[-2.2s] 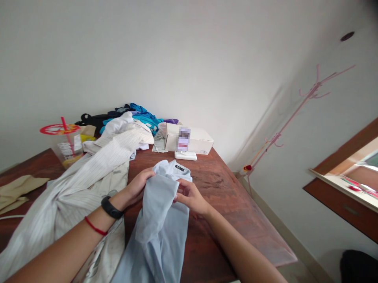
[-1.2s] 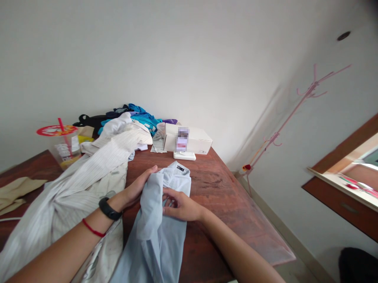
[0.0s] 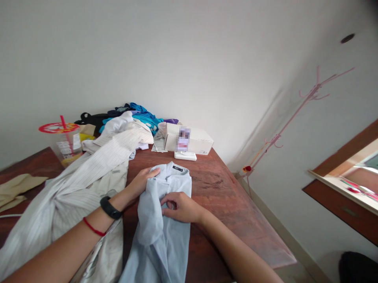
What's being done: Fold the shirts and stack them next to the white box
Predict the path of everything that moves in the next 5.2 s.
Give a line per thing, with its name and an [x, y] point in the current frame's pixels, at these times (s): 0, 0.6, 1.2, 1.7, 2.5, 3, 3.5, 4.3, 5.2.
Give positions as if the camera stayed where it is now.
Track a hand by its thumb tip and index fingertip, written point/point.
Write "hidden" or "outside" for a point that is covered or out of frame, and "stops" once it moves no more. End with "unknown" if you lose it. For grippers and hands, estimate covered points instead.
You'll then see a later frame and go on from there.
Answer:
light blue collared shirt: [164, 225] [170, 226] [185, 220] [182, 220] [190, 219] [179, 227] [170, 226] [171, 225] [173, 226]
left hand: [163, 168]/[165, 172] [162, 167]/[162, 169] [144, 160]/[141, 158] [171, 189]/[171, 196] [192, 253]/[202, 227] outside unknown
right hand: [161, 214]/[160, 209] [166, 207]/[168, 207] [194, 180]/[200, 171] [184, 184]/[184, 176] [173, 195]/[172, 196] [172, 191]/[171, 193] [172, 192]/[171, 193] [174, 196]/[175, 198] [173, 197]/[174, 198]

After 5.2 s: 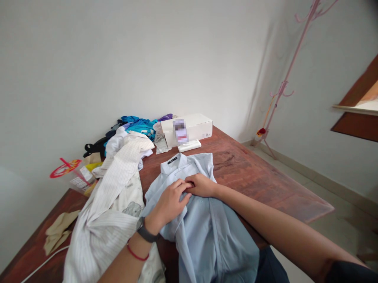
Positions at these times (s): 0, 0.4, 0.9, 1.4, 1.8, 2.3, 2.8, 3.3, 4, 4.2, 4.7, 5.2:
left hand: [190, 194]/[195, 187] [186, 192]/[193, 187] [184, 190]/[190, 189] [184, 191]/[190, 190] [185, 192]/[190, 191] [184, 193]/[189, 190] [184, 193]/[189, 190] [184, 194]/[187, 194] stops

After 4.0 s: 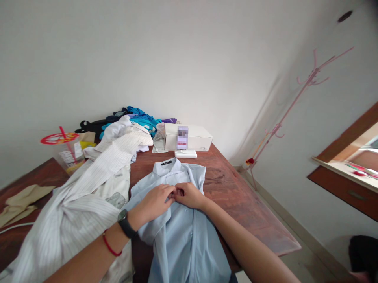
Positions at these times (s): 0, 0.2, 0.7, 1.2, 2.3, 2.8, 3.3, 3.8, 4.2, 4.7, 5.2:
light blue collared shirt: [180, 222] [180, 223] [180, 223] [180, 223] [187, 225] [188, 223] [194, 223] [206, 221] stops
left hand: [171, 197]/[175, 198] [171, 197]/[175, 198] [171, 197]/[175, 198] [171, 197]/[175, 198] [172, 198]/[173, 200] [174, 202]/[174, 197] [166, 185]/[166, 187] [146, 168]/[149, 166] [176, 207]/[180, 188] [176, 210]/[179, 190] [176, 211]/[179, 190]
right hand: [174, 197]/[177, 198] [174, 197]/[176, 198] [174, 198]/[177, 198] [174, 197]/[176, 198] [212, 209]/[212, 205] [206, 189]/[200, 186] [226, 174]/[229, 176] [232, 188]/[230, 173] [232, 179]/[229, 178] [245, 179]/[243, 179] [247, 179]/[248, 178]

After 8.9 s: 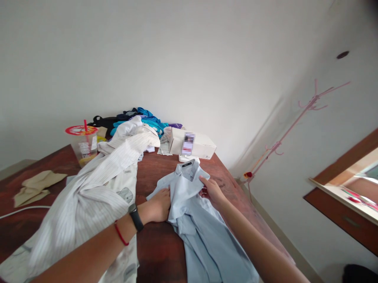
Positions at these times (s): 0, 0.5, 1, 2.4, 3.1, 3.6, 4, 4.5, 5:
light blue collared shirt: [200, 222] [195, 224] [199, 223] [183, 214] [170, 208] [185, 220] [180, 216] [180, 206] [179, 207]
right hand: [198, 176]/[198, 184] [173, 187]/[171, 180] [199, 190]/[200, 183] [173, 220]/[167, 198] [167, 234]/[162, 224] [183, 184]/[183, 180] [180, 177]/[179, 173] [207, 168]/[206, 170] unknown

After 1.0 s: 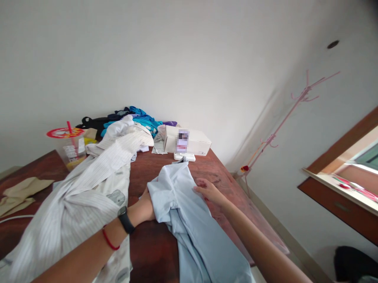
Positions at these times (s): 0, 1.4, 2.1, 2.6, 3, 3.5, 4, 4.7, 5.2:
light blue collared shirt: [194, 220] [176, 214] [162, 208] [178, 219] [173, 216] [173, 206] [172, 207] [170, 208] [163, 211]
right hand: [193, 187]/[195, 180] [165, 221]/[159, 198] [157, 236]/[154, 226] [175, 183]/[176, 179] [172, 176]/[172, 171] [200, 165]/[199, 167] unknown

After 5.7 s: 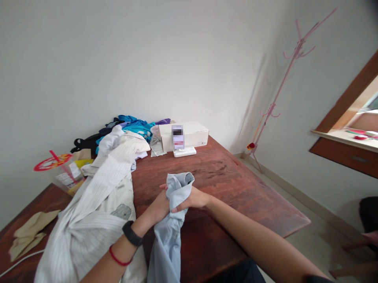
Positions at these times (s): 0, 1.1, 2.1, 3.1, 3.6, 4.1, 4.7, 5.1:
light blue collared shirt: [171, 222] [177, 228] [173, 233] hidden hidden [115, 208] [115, 215] [102, 217]
left hand: [185, 199]/[184, 197] [187, 205]/[181, 176] [183, 194]/[183, 185] unknown
right hand: [173, 214]/[162, 190] [181, 182]/[183, 182] [165, 201]/[170, 174] [176, 180]/[171, 188] [172, 186]/[174, 196] [167, 198]/[167, 199] [167, 197]/[167, 200] [168, 195]/[165, 196]

